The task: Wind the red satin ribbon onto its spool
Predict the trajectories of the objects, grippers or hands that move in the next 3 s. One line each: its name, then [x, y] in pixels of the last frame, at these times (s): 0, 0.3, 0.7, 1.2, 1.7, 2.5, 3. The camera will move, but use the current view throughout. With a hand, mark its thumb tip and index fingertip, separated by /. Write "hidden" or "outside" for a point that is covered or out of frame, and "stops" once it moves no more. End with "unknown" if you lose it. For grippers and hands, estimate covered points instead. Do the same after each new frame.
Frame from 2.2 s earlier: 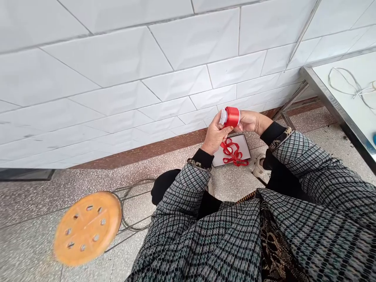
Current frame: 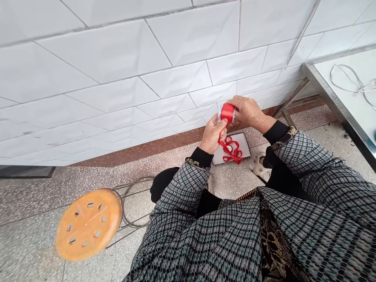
white spool wound with red ribbon: [227, 114] [233, 106] [234, 103] [230, 110] [230, 114] [234, 103] [229, 109]
left hand: [230, 116]/[225, 118] [231, 116]/[226, 120] [231, 118]/[227, 126] [232, 118]/[225, 125] [234, 124]/[226, 107] [234, 120]/[232, 125] [233, 119]/[228, 120]
right hand: [232, 110]/[224, 106] [237, 103]/[231, 105] [242, 99]/[235, 98] [228, 112]/[228, 112] unknown

